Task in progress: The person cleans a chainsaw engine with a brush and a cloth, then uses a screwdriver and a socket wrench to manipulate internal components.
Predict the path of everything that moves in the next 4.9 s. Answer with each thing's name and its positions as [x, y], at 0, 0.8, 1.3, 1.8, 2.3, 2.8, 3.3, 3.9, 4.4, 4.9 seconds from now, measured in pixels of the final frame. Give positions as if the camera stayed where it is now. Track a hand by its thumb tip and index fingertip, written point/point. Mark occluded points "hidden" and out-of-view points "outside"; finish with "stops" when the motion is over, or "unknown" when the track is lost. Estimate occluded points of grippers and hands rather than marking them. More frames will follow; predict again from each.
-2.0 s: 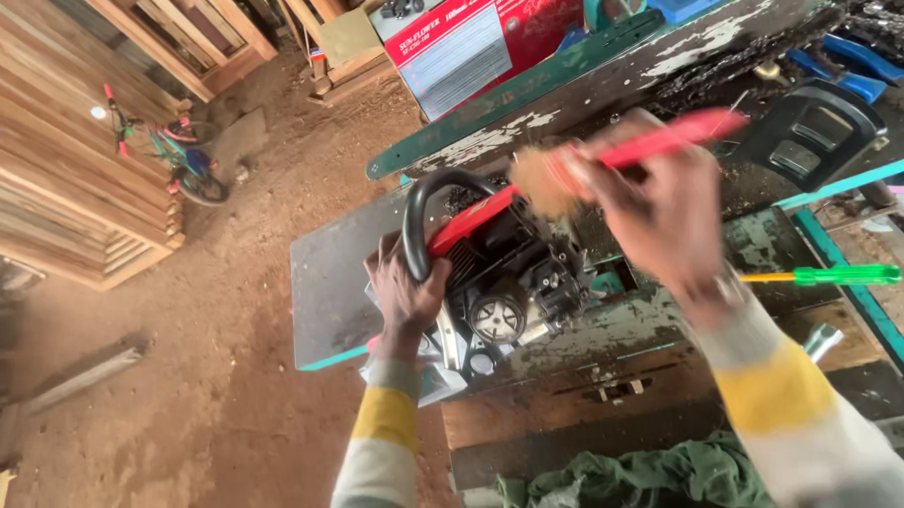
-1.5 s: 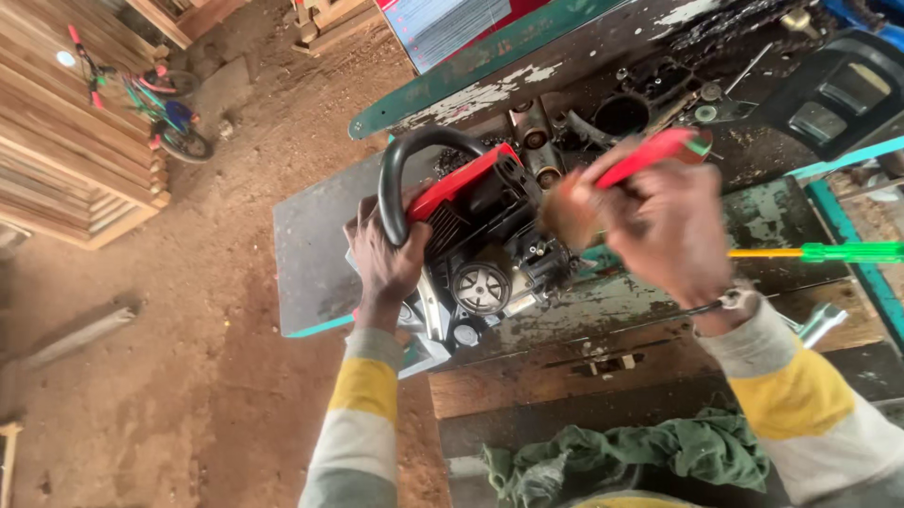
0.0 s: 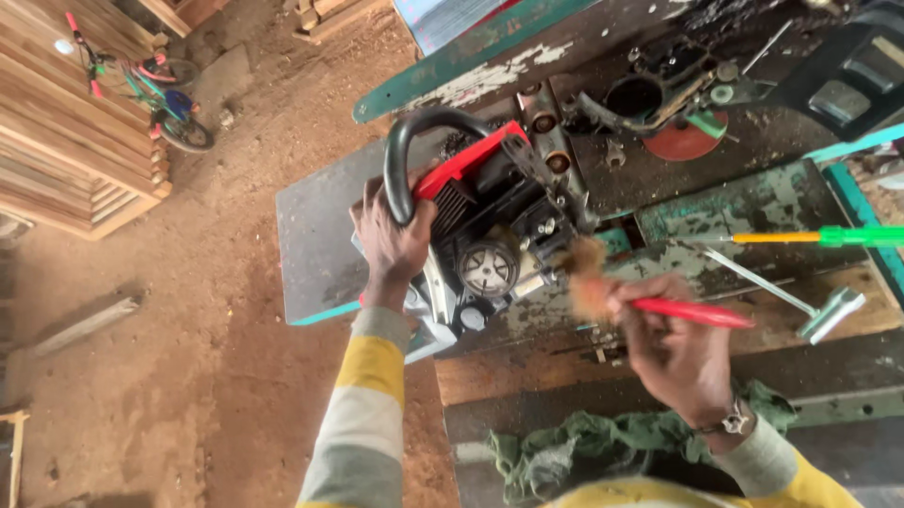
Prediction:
red and black chainsaw body: [470, 233] [472, 228] [456, 211] [457, 219] [452, 216] [452, 218] [452, 221] [449, 221] [450, 217] [460, 217]
red-handled paintbrush: [650, 305] [653, 320] [651, 303] [742, 217] [758, 121] stops
green and yellow screwdriver: [812, 237] [812, 237] [812, 237] [812, 237] [812, 237] [755, 274] [695, 150] [681, 180] stops
metal T-shaped socket wrench: [791, 299] [791, 299] [791, 299] [791, 299] [791, 299] [777, 273] [651, 144] [679, 197] stops
green cloth rag: [621, 444] [621, 444] [621, 444] [621, 444] [621, 444] [621, 444] [621, 444] [600, 446] [548, 444] [811, 307]
left hand: [428, 205]/[431, 165] [424, 198]/[417, 173] [406, 182]/[403, 170] [405, 184]/[407, 167] [402, 183]/[403, 171] [401, 183]/[403, 163] [408, 188]/[408, 157] [402, 184]/[405, 157] [400, 180]/[404, 165] [411, 184]/[411, 180]
right hand: [622, 297]/[623, 284] [643, 318]/[646, 308] [650, 300]/[646, 294] [722, 221]/[703, 235] [772, 259]/[803, 203] [775, 281]/[781, 250] [697, 155]/[663, 124] [673, 466]/[627, 400] [563, 477]/[527, 416] [822, 319]/[821, 267]

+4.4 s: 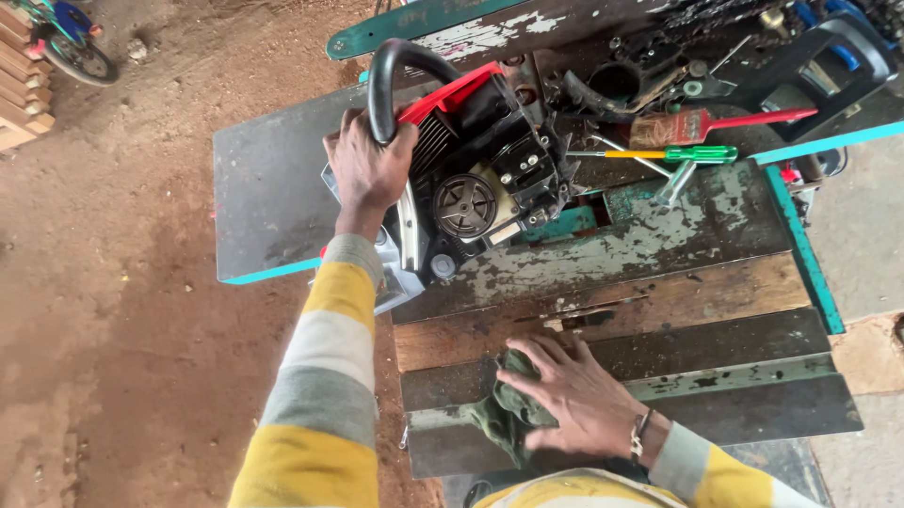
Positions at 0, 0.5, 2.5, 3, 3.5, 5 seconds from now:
green cloth rag: [520, 402] [755, 276] [433, 402] [544, 421] [723, 295] [672, 248]
left hand: [407, 126]/[407, 114] [410, 136]/[406, 134] unknown
right hand: [532, 433]/[503, 375] [766, 284]/[763, 245] [417, 473]/[410, 450] [645, 421]/[610, 394] [647, 315]/[688, 262] [709, 275]/[718, 242]

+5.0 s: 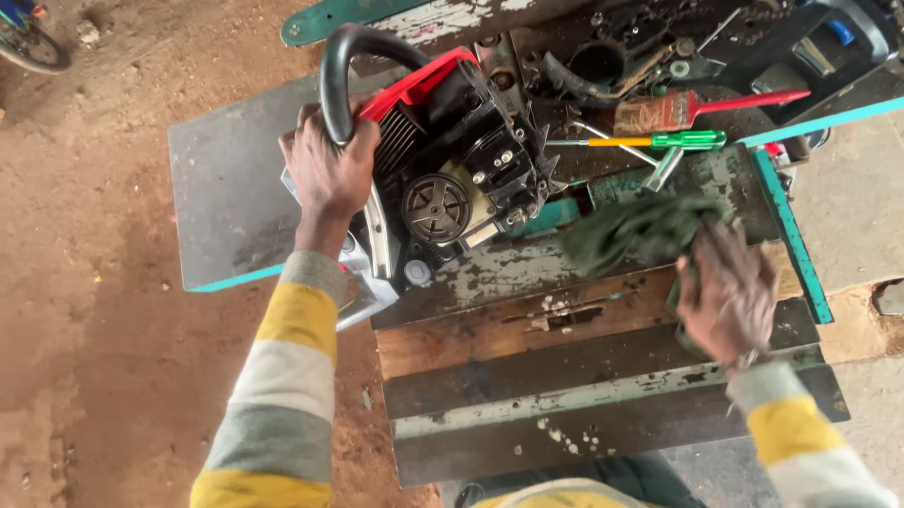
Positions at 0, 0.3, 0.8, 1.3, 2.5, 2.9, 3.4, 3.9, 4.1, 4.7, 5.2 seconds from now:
red and black chainsaw body: [421, 174] [420, 177] [424, 178] [419, 178] [425, 191] [422, 189] [434, 195] [436, 190] [433, 189] [444, 184] [432, 187]
metal T-shaped socket wrench: [643, 155] [643, 155] [643, 155] [643, 155] [643, 155] [643, 155] [643, 155] [643, 155] [643, 155] [643, 155] [643, 235]
green cloth rag: [650, 240] [719, 179] [822, 328] [404, 416] [617, 357] [453, 367] [870, 352] [710, 70] [698, 81] stops
left hand: [368, 132]/[374, 116] [371, 131]/[373, 112] [371, 126]/[368, 110] [363, 130]/[362, 128] [376, 143]/[371, 131] [368, 143]/[371, 137] [390, 145]/[379, 119] [392, 153]/[385, 104] [388, 151]/[384, 105] [394, 143]/[396, 106] [387, 143]/[387, 109]
right hand: [687, 266]/[696, 232] [738, 192]/[757, 154] [791, 334]/[794, 299] [407, 476]/[367, 449] [542, 382]/[548, 313] [439, 424]/[411, 390] [783, 258]/[790, 230] [722, 10]/outside [643, 144]/[656, 134] [660, 162]/[650, 160] [651, 247]/[645, 230]

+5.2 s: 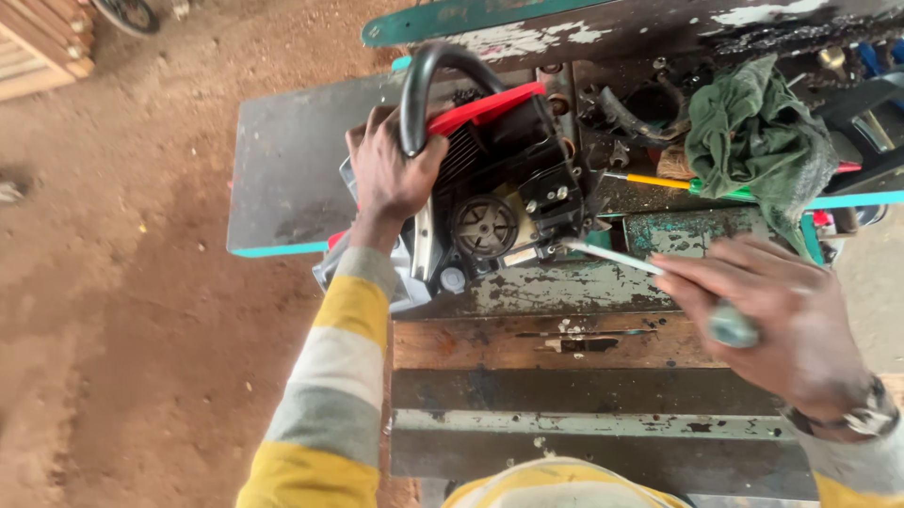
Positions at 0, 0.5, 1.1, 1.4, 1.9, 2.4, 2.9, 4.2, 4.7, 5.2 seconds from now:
red and black chainsaw body: [473, 190] [470, 194] [470, 188] [468, 190] [467, 189] [468, 186] [469, 193] [471, 181] [472, 169] [472, 171]
metal T-shaped socket wrench: [671, 275] [616, 253] [675, 252] [854, 243] [790, 225] [774, 266] [761, 312] [573, 304] [547, 307] [537, 316]
left hand: [440, 142]/[445, 110] [439, 143]/[441, 111] [441, 140]/[434, 112] [438, 141]/[439, 105] [434, 138]/[441, 103] [434, 139]/[440, 109] [438, 140]/[438, 113] [437, 127]/[444, 103] [436, 122]/[433, 125] [436, 121]/[432, 131]
right hand: [676, 288]/[674, 271] [641, 262]/[632, 243] [689, 268]/[685, 260] [854, 225]/[844, 217] [798, 221]/[796, 197] [780, 274]/[764, 257] [766, 314]/[763, 299] [579, 303]/[577, 282] [558, 312]/[560, 289] [549, 322]/[552, 299]

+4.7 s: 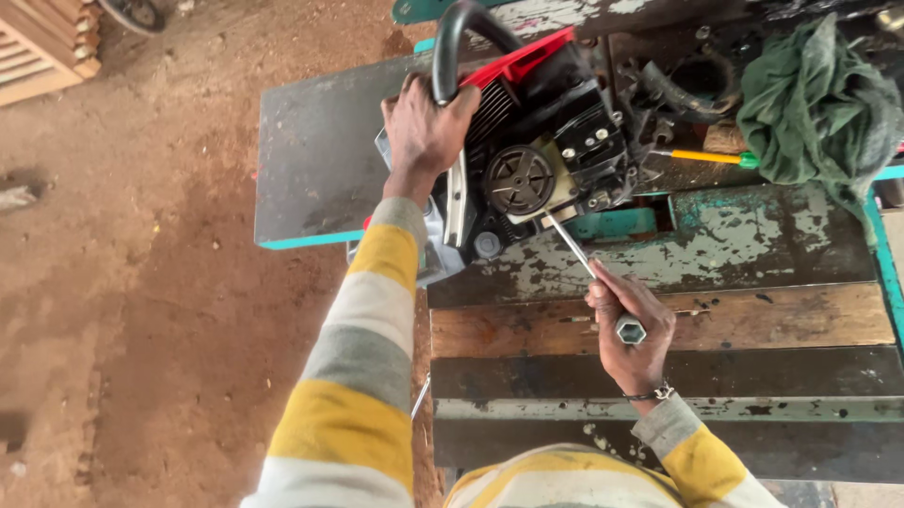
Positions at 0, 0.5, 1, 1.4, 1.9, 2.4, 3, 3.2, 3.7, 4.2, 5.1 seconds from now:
red and black chainsaw body: [504, 145] [505, 147] [504, 153] [508, 157] [505, 161] [508, 164] [506, 163] [508, 165] [506, 167] [503, 169] [512, 163]
metal T-shaped socket wrench: [596, 277] [589, 285] [601, 289] [585, 292] [591, 289] [627, 254] [648, 223] [616, 235] [610, 233] [611, 243] [638, 226]
left hand: [468, 97]/[463, 103] [468, 97]/[462, 109] [467, 102]/[457, 120] [469, 104]/[463, 110] [462, 106]/[453, 114] [472, 109]/[468, 107] [473, 107]/[470, 88] [476, 110]/[474, 94] [476, 114]/[476, 88] [470, 116]/[470, 95] [479, 111]/[475, 90]
right hand: [600, 285]/[601, 261] [592, 296]/[594, 272] [593, 297]/[596, 276] [594, 303]/[594, 278] [592, 296]/[590, 279] [628, 251]/[626, 249] [642, 222]/[645, 224] [615, 231]/[617, 235] [612, 223]/[613, 228] [627, 244]/[618, 238] [689, 267]/[639, 221]

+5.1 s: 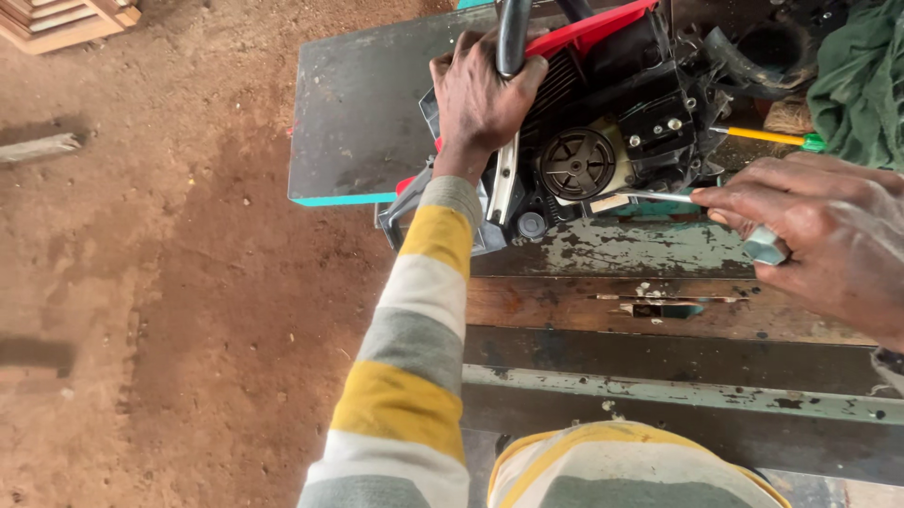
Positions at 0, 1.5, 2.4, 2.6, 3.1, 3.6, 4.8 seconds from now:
metal T-shaped socket wrench: [703, 205] [655, 215] [653, 238] [651, 240] [629, 250] [618, 261] [698, 260]
right hand: [757, 252]/[706, 198] [694, 230]/[659, 211] [659, 248]/[655, 237] [664, 245]/[657, 236] [635, 262]/[644, 256] [628, 271]/[617, 254] [704, 269]/[696, 254]

